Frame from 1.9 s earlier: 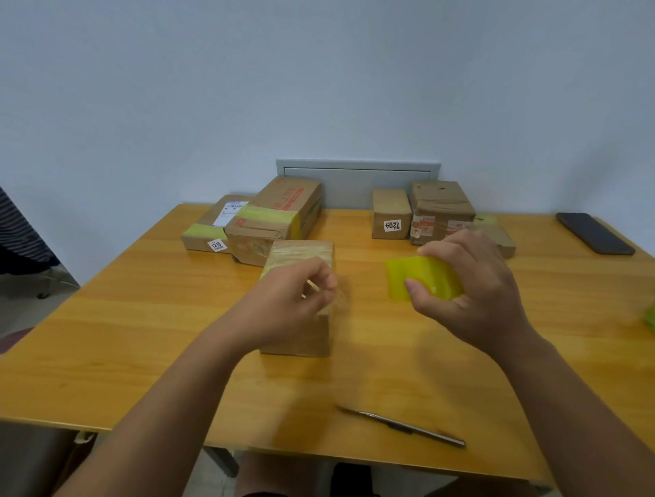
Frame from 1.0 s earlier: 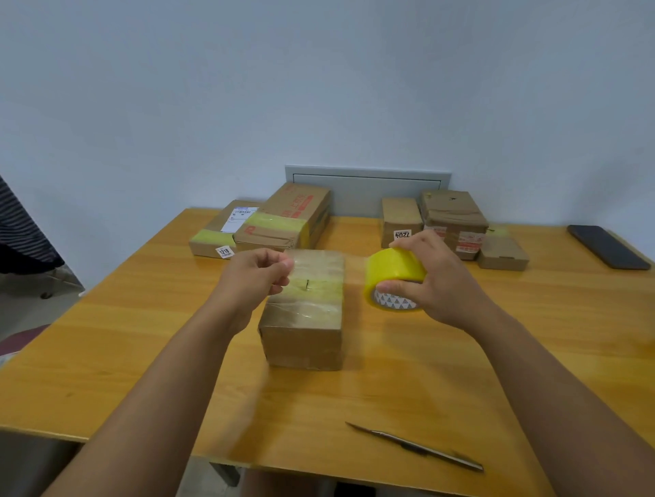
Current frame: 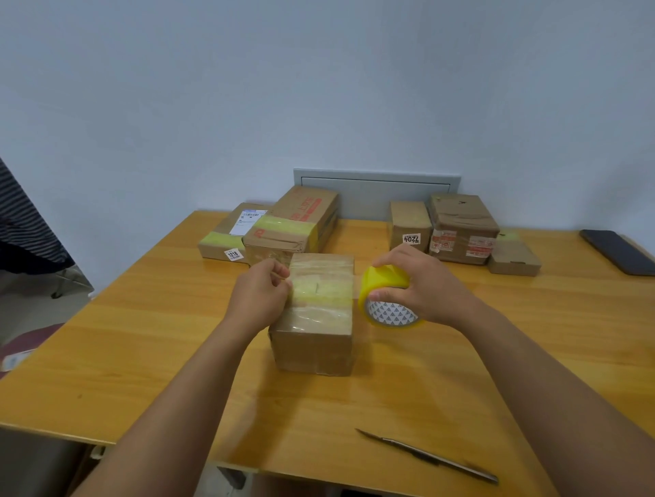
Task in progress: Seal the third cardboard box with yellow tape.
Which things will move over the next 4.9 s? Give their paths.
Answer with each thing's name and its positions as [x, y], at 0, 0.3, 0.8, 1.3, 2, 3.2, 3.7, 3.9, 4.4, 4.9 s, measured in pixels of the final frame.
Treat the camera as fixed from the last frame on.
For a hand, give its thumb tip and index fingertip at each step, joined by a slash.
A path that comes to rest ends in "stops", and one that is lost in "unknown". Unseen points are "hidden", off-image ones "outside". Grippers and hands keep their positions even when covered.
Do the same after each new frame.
small taped cardboard box: [315, 313] [315, 313] [315, 313] [315, 313] [321, 312] [352, 303] [345, 303] [336, 302] [331, 299] [331, 298]
yellow tape roll: [391, 296] [390, 300] [387, 304] [389, 303] [389, 307] [396, 262] [350, 245] [334, 245] [362, 250] [403, 282]
left hand: [288, 277]/[288, 272] [288, 281]/[295, 276] [285, 284]/[300, 277] [334, 300]/[320, 269] [334, 302]/[324, 271] [366, 312]/[333, 264] [335, 301]/[317, 266] [362, 334]/[340, 296] [360, 333]/[339, 297] [362, 334]/[337, 286]
right hand: [369, 295]/[369, 262] [368, 299]/[369, 267] [371, 303]/[372, 272] [373, 301]/[374, 272] [389, 307]/[383, 267] [408, 273]/[433, 231] [353, 269]/[376, 232] [337, 275]/[356, 246] [377, 275]/[383, 232] [417, 296]/[424, 250]

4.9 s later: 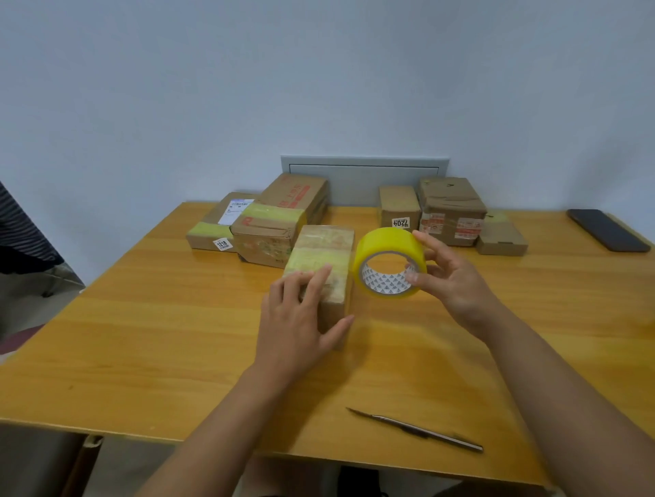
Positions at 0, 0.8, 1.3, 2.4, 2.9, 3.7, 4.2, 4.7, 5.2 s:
small taped cardboard box: [319, 282] [327, 283] [323, 285] [334, 295] [336, 288] [334, 289] [337, 288] stops
yellow tape roll: [390, 263] [390, 275] [383, 273] [319, 239] [337, 240] [405, 260] [406, 277] [407, 284] [406, 284]
left hand: [350, 316]/[324, 270] [359, 317]/[354, 243] [356, 313]/[355, 247] [355, 323]/[333, 296] [367, 319]/[333, 294] [370, 319]/[335, 293] [371, 317]/[334, 283] [378, 320]/[348, 257] [376, 324]/[360, 254]
right hand: [404, 277]/[410, 231] [400, 298]/[417, 253] [394, 292]/[413, 248] [325, 262]/[347, 216] [350, 258]/[363, 206] [421, 267]/[419, 225] [421, 288]/[420, 245] [420, 297]/[429, 255] [414, 305]/[438, 256]

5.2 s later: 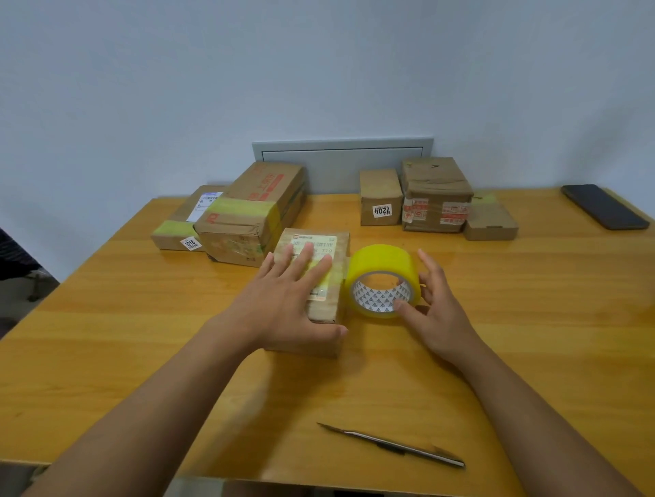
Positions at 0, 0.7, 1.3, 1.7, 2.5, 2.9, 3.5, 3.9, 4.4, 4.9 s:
small taped cardboard box: [309, 291] [309, 293] [326, 302] [306, 298] [313, 294] [317, 292] [308, 291] [309, 292] [290, 295] [298, 289]
yellow tape roll: [383, 281] [382, 279] [331, 227] [293, 229] [393, 287] [388, 296] [367, 271] [327, 231] [284, 232] [361, 246]
left hand: [346, 330]/[331, 250] [346, 331]/[344, 256] [313, 305]/[303, 254] [336, 330]/[308, 287] [335, 327]/[309, 289] [338, 325]/[315, 280] [311, 300]/[312, 243] [285, 276]/[284, 239] [327, 325]/[295, 287] [329, 321]/[301, 291]
right hand: [392, 303]/[417, 248] [386, 306]/[408, 252] [341, 263]/[363, 211] [301, 260]/[318, 213] [408, 304]/[413, 247] [400, 319]/[415, 264] [381, 297]/[397, 262] [328, 266]/[350, 226] [286, 260]/[308, 221] [370, 259]/[373, 209]

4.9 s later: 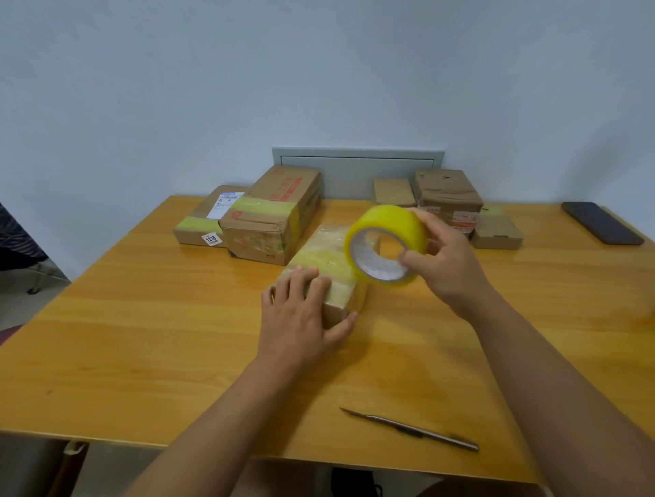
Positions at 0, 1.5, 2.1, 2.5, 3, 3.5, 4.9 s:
small taped cardboard box: [323, 283] [341, 281] [351, 289] [333, 288] [340, 285] [338, 285] [323, 287]
yellow tape roll: [386, 245] [401, 296] [389, 235] [337, 229] [373, 238] [411, 299] [323, 238]
left hand: [352, 313]/[325, 285] [360, 314]/[343, 248] [345, 279]/[340, 250] [352, 312]/[323, 271] [360, 320]/[325, 279] [358, 316]/[319, 274] [358, 316]/[305, 290]
right hand: [395, 257]/[398, 212] [407, 314]/[420, 261] [394, 259]/[417, 218] [342, 256]/[357, 226] [383, 258]/[387, 218] [416, 314]/[420, 268] [329, 260]/[339, 220]

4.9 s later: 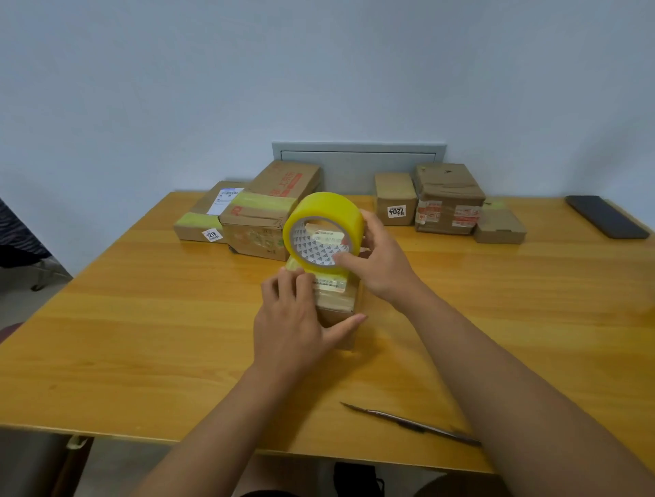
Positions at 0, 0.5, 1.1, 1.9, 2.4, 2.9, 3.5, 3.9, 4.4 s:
small taped cardboard box: [324, 282] [326, 283] [328, 285] [315, 291] stops
yellow tape roll: [323, 233] [428, 290] [423, 293] [446, 289] stops
metal utility knife: [413, 424] [413, 424] [413, 424] [413, 424] [413, 424] [408, 421] [454, 316] [409, 245] [401, 286]
left hand: [359, 311]/[306, 285] [365, 311]/[307, 289] [383, 295]/[337, 258] [362, 281]/[362, 245] [363, 283]/[367, 250] [363, 283]/[365, 248] [357, 261]/[362, 249] [355, 263]/[353, 233] [355, 265]/[349, 238]
right hand: [330, 255]/[340, 214] [436, 294]/[425, 245] [435, 296]/[430, 242] [466, 286]/[462, 241] [468, 299]/[493, 251] [380, 423]/[391, 408] [439, 299]/[443, 292] [404, 234]/[391, 224] [381, 272]/[378, 264]

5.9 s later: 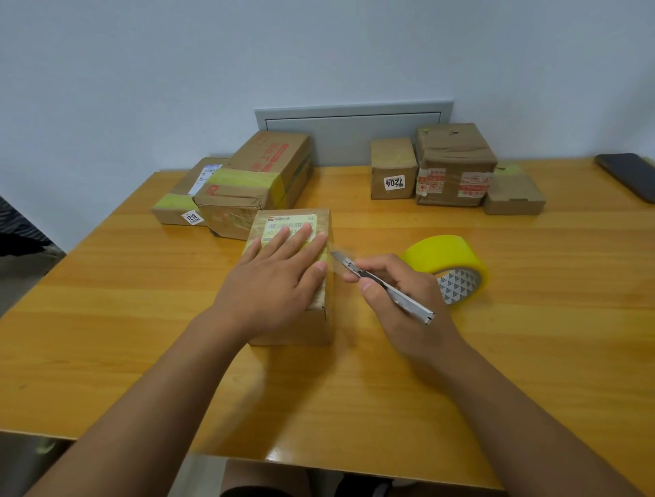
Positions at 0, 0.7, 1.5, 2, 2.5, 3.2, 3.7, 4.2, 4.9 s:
metal utility knife: [383, 287] [410, 286] [397, 379] [385, 377] [394, 385] stops
left hand: [322, 259]/[326, 226] [317, 255]/[326, 226] [316, 257]/[324, 226] [317, 257]/[323, 225] [317, 257]/[323, 225] [317, 265]/[329, 233] [304, 258]/[308, 227] [303, 260]/[307, 227] [303, 270]/[297, 229]
right hand: [361, 279]/[352, 269] [389, 279]/[369, 273] [389, 374]/[364, 349] [379, 373]/[373, 366] [368, 289]/[369, 261] [357, 272]/[347, 260] [363, 292]/[360, 284] [356, 304]/[342, 295] [344, 310]/[316, 266]

